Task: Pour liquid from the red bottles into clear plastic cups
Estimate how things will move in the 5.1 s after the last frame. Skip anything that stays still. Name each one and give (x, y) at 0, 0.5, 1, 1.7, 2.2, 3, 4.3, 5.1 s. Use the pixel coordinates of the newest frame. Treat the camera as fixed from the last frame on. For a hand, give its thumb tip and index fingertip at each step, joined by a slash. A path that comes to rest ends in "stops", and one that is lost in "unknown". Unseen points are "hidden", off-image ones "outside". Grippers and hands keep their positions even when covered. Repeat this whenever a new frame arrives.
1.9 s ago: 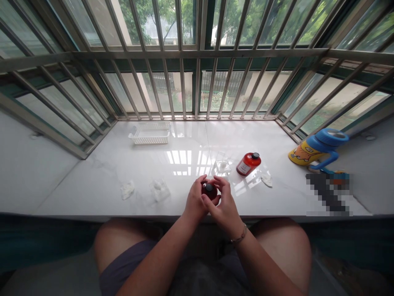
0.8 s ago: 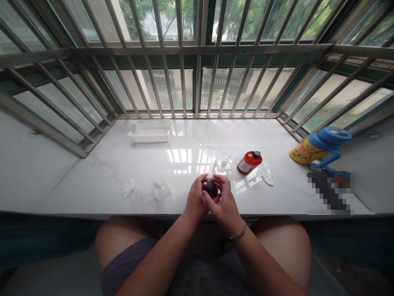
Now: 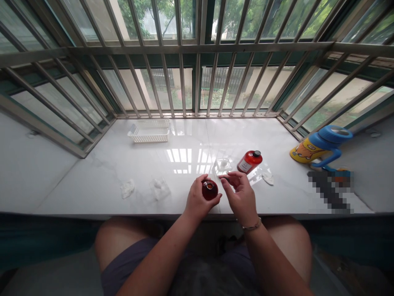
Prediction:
black bottle cap: (233, 188) (244, 188) stops
clear square plastic bottle: (161, 192) (161, 192) (161, 192) (163, 198) (195, 229) (197, 232) (195, 230) (197, 229)
white pump top: (158, 184) (158, 184) (158, 184) (164, 192) (201, 225) (202, 228) (202, 224) (205, 224)
left hand: (219, 195)/(207, 176) (219, 195)/(207, 177) (188, 204)/(175, 187) (170, 199)/(159, 188) (189, 232)/(190, 215) (193, 237)/(194, 213) (194, 237)/(193, 211) (194, 239)/(193, 210)
right hand: (222, 182)/(227, 176) (235, 184)/(236, 187) (252, 184)/(252, 185) (203, 229)/(200, 223) (191, 231)/(197, 213) (203, 237)/(199, 209) (204, 233)/(207, 201) (203, 236)/(209, 202)

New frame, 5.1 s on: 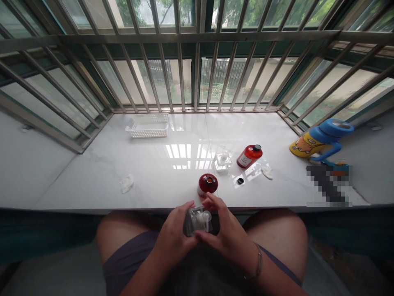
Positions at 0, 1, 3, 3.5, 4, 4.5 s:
clear square plastic bottle: (197, 222) (196, 221) (170, 195) (170, 193) (172, 193) (184, 194)
white pump top: (205, 217) (214, 215) (266, 166) stops
left hand: (194, 232)/(193, 203) (201, 234)/(193, 203) (173, 197)/(161, 184) (174, 199)/(158, 181) (176, 197)/(165, 182) (188, 200)/(180, 184)
right hand: (203, 229)/(208, 195) (210, 222)/(221, 192) (278, 166)/(285, 164) (265, 174)/(270, 171) (209, 201)/(219, 177) (202, 195)/(211, 177)

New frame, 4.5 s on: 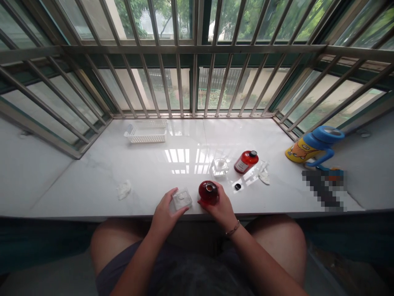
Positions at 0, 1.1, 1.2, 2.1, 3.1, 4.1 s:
red bottle: (208, 193) (222, 193) (221, 193) (215, 194) stops
clear square plastic bottle: (182, 200) (191, 199) (190, 200) (194, 205) stops
left hand: (185, 206)/(178, 190) (194, 207)/(186, 189) (194, 209)/(186, 188) (197, 214)/(190, 191) stops
right hand: (200, 201)/(209, 182) (214, 199)/(225, 182) (214, 199)/(224, 182) (220, 196)/(215, 181) (223, 193)/(212, 181) (221, 193)/(212, 182)

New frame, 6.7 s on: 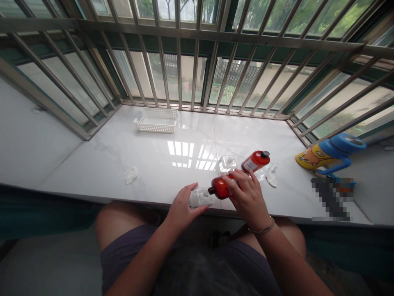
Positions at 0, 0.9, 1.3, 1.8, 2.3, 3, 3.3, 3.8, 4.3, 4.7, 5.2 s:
red bottle: (222, 187) (226, 186) (226, 186) (227, 185) (228, 185) (230, 184) stops
right hand: (231, 187)/(222, 177) (234, 186)/(225, 177) (235, 186)/(226, 176) (235, 186)/(227, 176) (237, 185)/(228, 175) (239, 184)/(230, 175) (240, 184)/(230, 175) (242, 184)/(231, 174) stops

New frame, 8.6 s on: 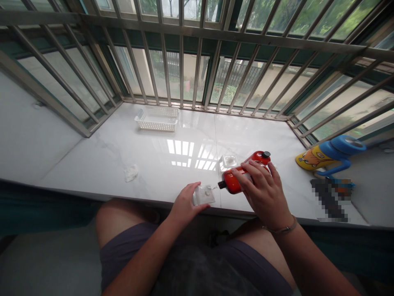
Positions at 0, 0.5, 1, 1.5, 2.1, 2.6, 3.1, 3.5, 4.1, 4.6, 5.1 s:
red bottle: (234, 180) (232, 181) (229, 183) (227, 183) (225, 183) stops
right hand: (245, 181)/(233, 172) (244, 182)/(231, 173) (239, 184)/(226, 175) (237, 184)/(223, 175) (236, 184)/(221, 175) (235, 184)/(220, 176) stops

